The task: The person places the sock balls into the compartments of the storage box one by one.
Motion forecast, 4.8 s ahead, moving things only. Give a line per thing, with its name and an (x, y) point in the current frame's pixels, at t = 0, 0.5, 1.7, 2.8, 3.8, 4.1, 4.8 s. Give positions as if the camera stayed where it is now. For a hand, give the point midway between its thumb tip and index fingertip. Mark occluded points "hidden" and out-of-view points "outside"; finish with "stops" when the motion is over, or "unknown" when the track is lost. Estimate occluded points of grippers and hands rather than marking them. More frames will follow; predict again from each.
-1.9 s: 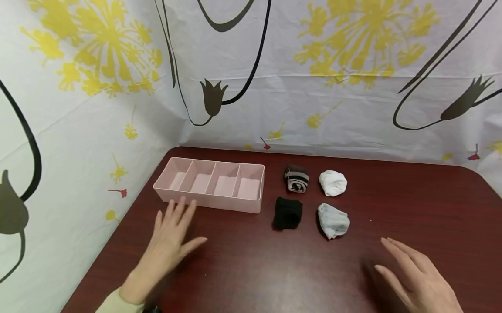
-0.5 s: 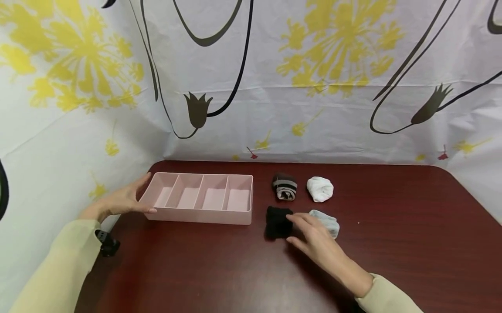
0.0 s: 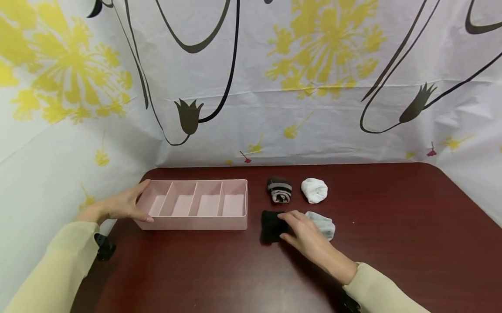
black sock ball: (274, 225) (271, 227) (223, 196) (220, 204) (215, 198) stops
right hand: (284, 226) (282, 224) (239, 191) (234, 197) (266, 188) (301, 194) (328, 225)

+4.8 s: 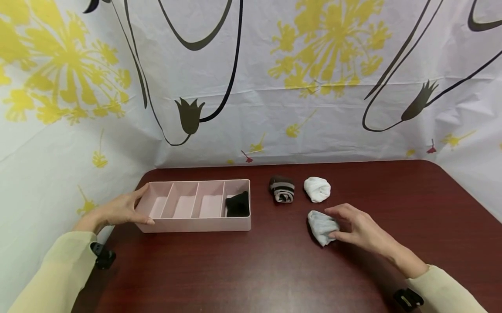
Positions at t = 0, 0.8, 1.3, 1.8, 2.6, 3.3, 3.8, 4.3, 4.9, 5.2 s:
light gray sock ball: (323, 227) (308, 221) (249, 197) (224, 188) (212, 194) (206, 199) (205, 204) (204, 208) (206, 207) (210, 207)
right hand: (332, 224) (316, 221) (258, 197) (233, 188) (218, 191) (212, 198) (210, 203) (211, 206) (207, 207) (211, 198)

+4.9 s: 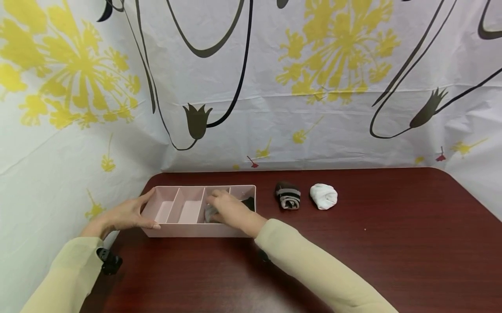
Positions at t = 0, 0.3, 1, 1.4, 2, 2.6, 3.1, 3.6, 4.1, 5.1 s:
brown striped sock ball: (288, 196) (288, 196) (288, 196) (288, 196) (288, 196) (289, 196) (287, 196) (286, 195) (270, 187) (205, 190)
right hand: (213, 212) (217, 203) (282, 185) (296, 185) (296, 189) (291, 192) (292, 192) (292, 191) (276, 182) (212, 187)

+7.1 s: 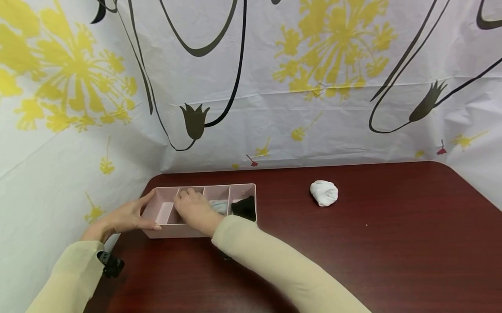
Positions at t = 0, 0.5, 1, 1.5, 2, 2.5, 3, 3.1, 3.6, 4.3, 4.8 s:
right hand: (186, 205) (187, 210) (186, 210) (216, 194) (268, 184) (316, 180) (334, 183) (334, 184) (333, 187) (329, 188) (329, 189)

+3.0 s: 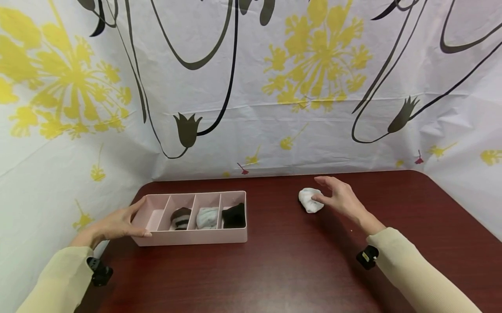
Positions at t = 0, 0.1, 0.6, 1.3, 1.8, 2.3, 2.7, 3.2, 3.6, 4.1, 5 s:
white sock ball: (311, 200) (311, 200) (311, 199) (311, 199) (310, 199) (298, 195) (276, 192) (242, 191) (211, 194) (179, 198) (154, 205)
right hand: (320, 188) (320, 190) (320, 192) (316, 194) (316, 195) (305, 192) (284, 187) (249, 187) (218, 189) (187, 192) (161, 199)

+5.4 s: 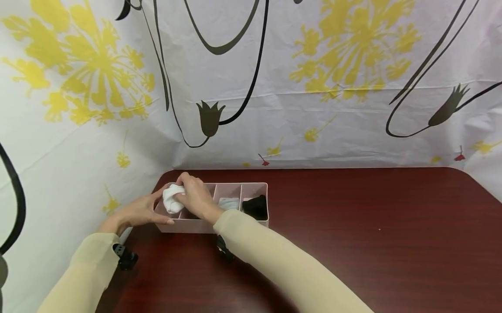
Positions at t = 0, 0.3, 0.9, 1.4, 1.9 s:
white sock ball: (174, 198) (172, 202) (170, 207) stops
right hand: (181, 190) (176, 193) (172, 201) (174, 210) (174, 206)

